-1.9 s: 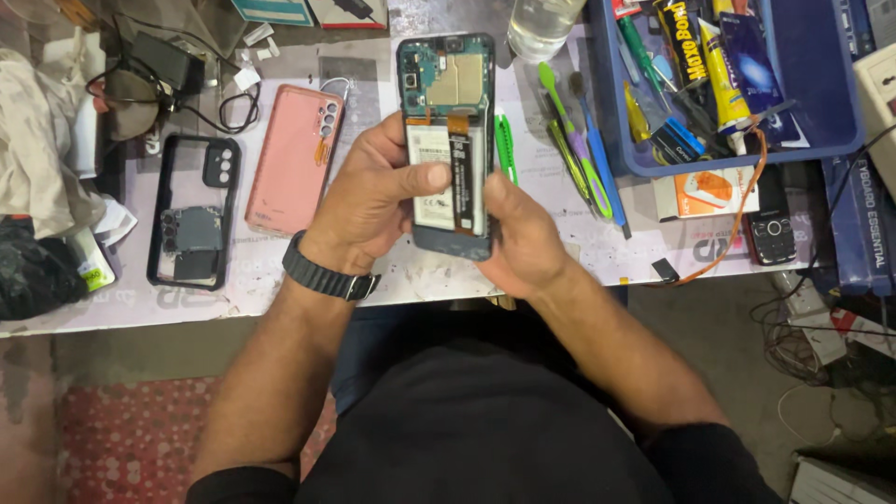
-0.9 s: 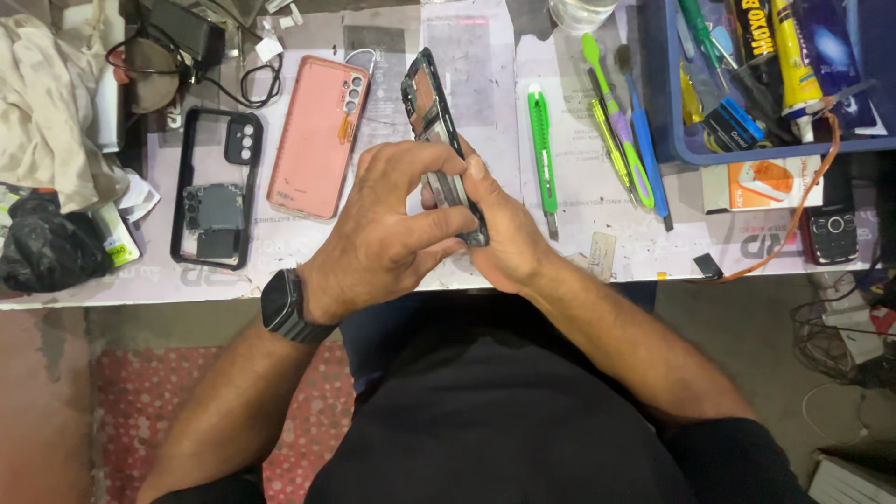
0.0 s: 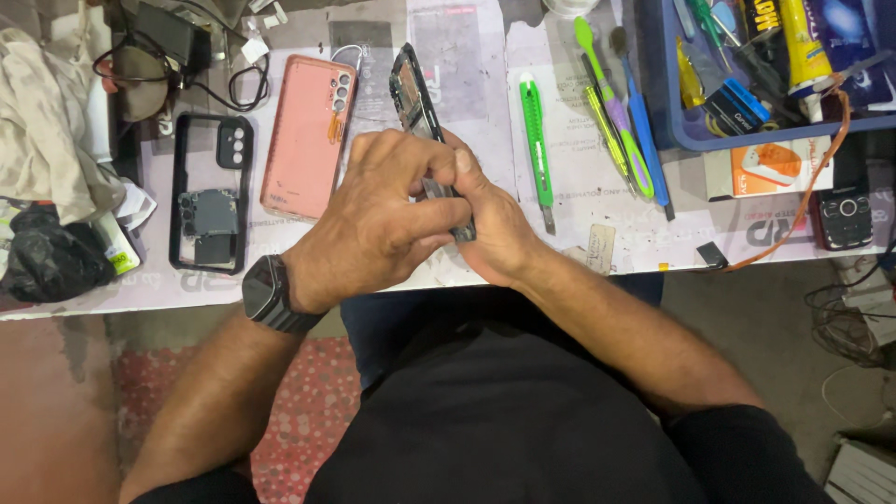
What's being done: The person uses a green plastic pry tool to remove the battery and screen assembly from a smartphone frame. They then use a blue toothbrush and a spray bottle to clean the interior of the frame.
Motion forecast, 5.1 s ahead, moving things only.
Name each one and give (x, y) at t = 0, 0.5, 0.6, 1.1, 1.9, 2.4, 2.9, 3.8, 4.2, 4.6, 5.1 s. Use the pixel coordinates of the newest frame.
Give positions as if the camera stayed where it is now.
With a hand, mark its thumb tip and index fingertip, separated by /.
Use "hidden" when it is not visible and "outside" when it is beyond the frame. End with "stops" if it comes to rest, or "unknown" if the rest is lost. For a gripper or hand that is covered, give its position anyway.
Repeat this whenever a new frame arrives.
opened smartphone with exposed battery: (431, 140) (456, 128) (461, 124) (461, 121) (479, 150) (479, 148) (463, 148) (451, 132) (431, 134) (380, 133) (309, 141)
small grey plastic speaker cover: hidden hidden hidden hidden hidden (491, 229) (483, 228) (455, 251) (426, 239) (372, 235) (303, 236)
left hand: (447, 245)/(461, 223) (479, 228)/(487, 222) (486, 217)/(494, 213) (484, 223)/(489, 217) (501, 246)/(517, 237) (490, 258)/(489, 203) (470, 255)/(468, 214) (443, 254)/(450, 252) (407, 256)/(416, 252) (331, 253)/(324, 243) (218, 258)/(191, 251)
right hand: (471, 153)/(429, 136) (490, 142)/(435, 128) (491, 139)/(436, 125) (496, 132)/(441, 114) (504, 165)/(455, 153) (526, 153)/(464, 167) (515, 153)/(447, 157) (504, 137)/(425, 145) (488, 137)/(408, 140) (433, 134)/(355, 137) (356, 137)/(283, 138)

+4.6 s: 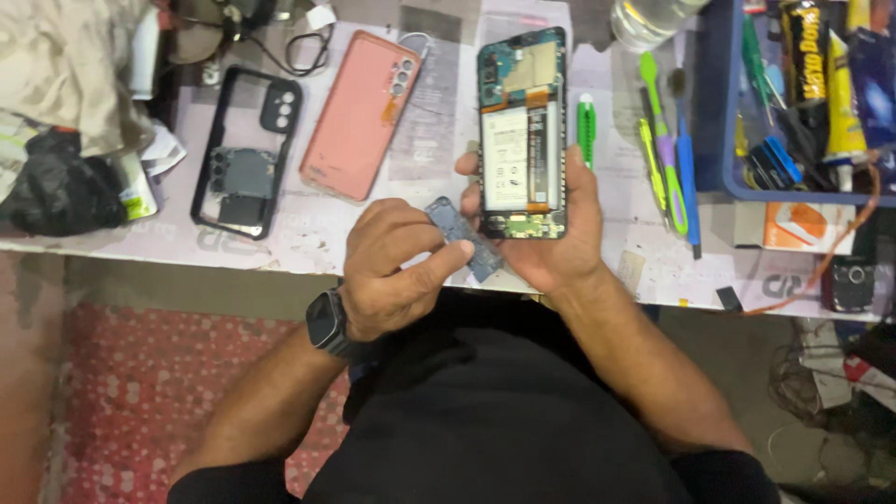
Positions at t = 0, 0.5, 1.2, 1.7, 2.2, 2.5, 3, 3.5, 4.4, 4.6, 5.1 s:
opened smartphone with exposed battery: (522, 134) (457, 131) (362, 88) (393, 22) outside outside outside outside outside outside outside
small grey plastic speaker cover: (463, 238) (437, 227) (253, 145) (181, 136) (166, 114) stops
left hand: (456, 256)/(469, 247) (349, 246)/(341, 237) outside outside outside outside outside outside outside outside outside
right hand: (586, 146)/(490, 133) (521, 137)/(423, 123) (433, 81)/(330, 81) (487, 20)/(354, 25) outside outside (420, 40)/(439, 102) outside (404, 4)/outside outside (390, 46)/(368, 9)

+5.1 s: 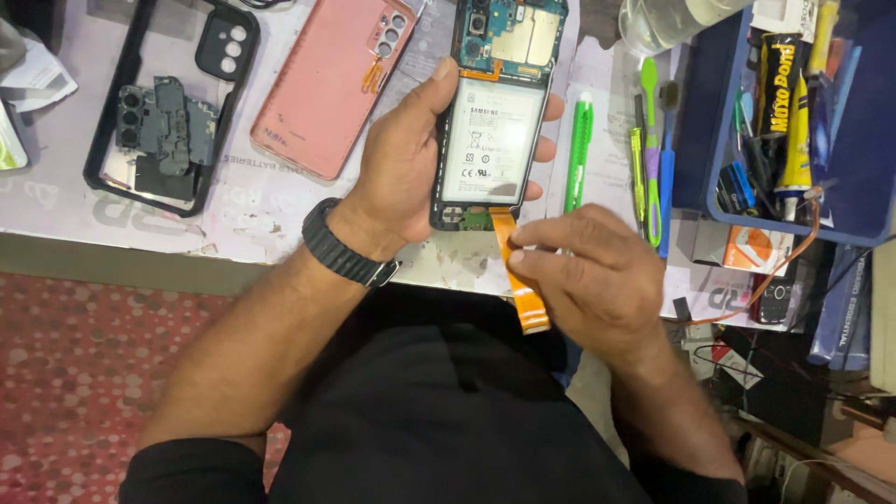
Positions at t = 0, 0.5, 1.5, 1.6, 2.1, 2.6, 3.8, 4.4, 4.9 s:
opened smartphone with exposed battery: (498, 115) (493, 108) (474, 149) (478, 154) (503, 227) (501, 263) (467, 299) (507, 291) (534, 293)
left hand: (438, 60)/(532, 68) (423, 60)/(522, 66) (428, 143)/(475, 60) (438, 155)/(484, 67) (487, 288)/(518, 150) (496, 332)/(514, 171) (458, 369)/(445, 203) (485, 357)/(499, 217) (501, 358)/(494, 214)
right hand: (516, 257)/(520, 254) (501, 245)/(517, 224) (457, 276)/(541, 189) (459, 285)/(553, 187) (517, 278)/(644, 80) (492, 291)/(530, 150) (466, 357)/(491, 267) (494, 331)/(530, 250) (525, 344)/(575, 256)

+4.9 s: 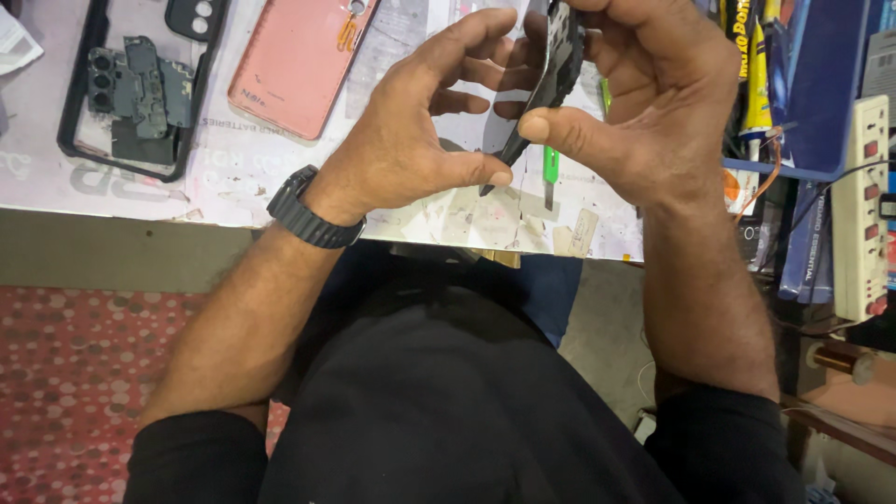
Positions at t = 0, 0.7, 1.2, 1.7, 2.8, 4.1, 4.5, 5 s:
opened smartphone with exposed battery: (540, 87) (513, 62) (503, 46) (507, 34) (511, 12) (507, 108) (488, 128) (495, 101)
left hand: (510, 188)/(498, 24) (491, 171)/(468, 4) (487, 160)/outside (489, 156)/outside (489, 136)/outside (455, 143)/(485, 19) (470, 80)/(507, 99) (495, 59)/(506, 78)
right hand: (536, 128)/(579, 7) (507, 107)/outside (504, 91)/outside (509, 91)/outside (495, 96)/outside (503, 175)/(527, 99) (488, 198)/(488, 173) (500, 211)/(471, 198)

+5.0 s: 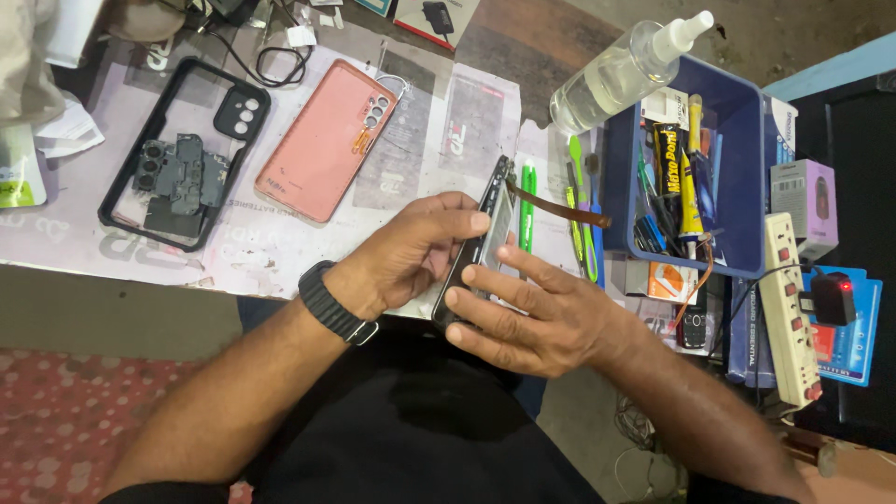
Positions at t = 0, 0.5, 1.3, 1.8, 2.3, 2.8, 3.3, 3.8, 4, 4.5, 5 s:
opened smartphone with exposed battery: (476, 244) (471, 191) (451, 205) (481, 207) (494, 197) (493, 207) (490, 235) (507, 236) (512, 230) (513, 233) (514, 240)
left hand: (477, 213)/(486, 222) (469, 186)/(463, 163) (441, 203)/(444, 97) (468, 210)/(473, 100) (503, 199)/(477, 87) (500, 202)/(475, 92) (473, 207)/(507, 112) (486, 221)/(531, 132) (493, 212)/(538, 130) (496, 213)/(538, 138) (498, 213)/(542, 137)
right hand: (478, 330)/(455, 322) (488, 273)/(505, 199) (449, 277)/(488, 190) (475, 280)/(515, 198) (494, 264)/(512, 187) (492, 277)/(512, 192) (529, 255)/(593, 187) (518, 199)/(544, 173) (528, 185)/(553, 156) (533, 175)/(549, 154) (542, 180)/(556, 161)

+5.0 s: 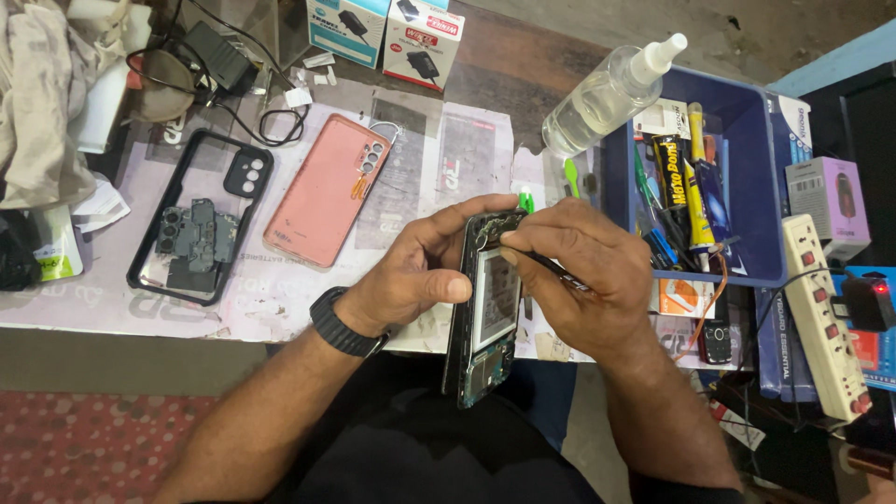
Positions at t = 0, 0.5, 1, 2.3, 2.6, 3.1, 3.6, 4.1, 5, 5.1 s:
opened smartphone with exposed battery: (484, 308) (480, 310) (489, 304) (476, 268) (474, 270) (475, 269) (472, 260) (467, 270) (487, 284) (487, 283)
left hand: (461, 289)/(510, 200) (457, 292)/(507, 202) (463, 287)/(504, 196) (460, 279)/(461, 171) (460, 284)/(459, 171) (461, 285)/(463, 172) (474, 272)/(440, 161) (476, 282)/(444, 177) (496, 268)/(461, 187) (498, 269)/(464, 188)
right hand: (506, 249)/(514, 234) (500, 255)/(507, 238) (501, 276)/(522, 222) (468, 312)/(513, 230) (464, 312)/(511, 229) (469, 310)/(514, 227) (468, 310)/(504, 220) (474, 325)/(508, 231) (501, 322)/(529, 240) (502, 321)/(531, 238)

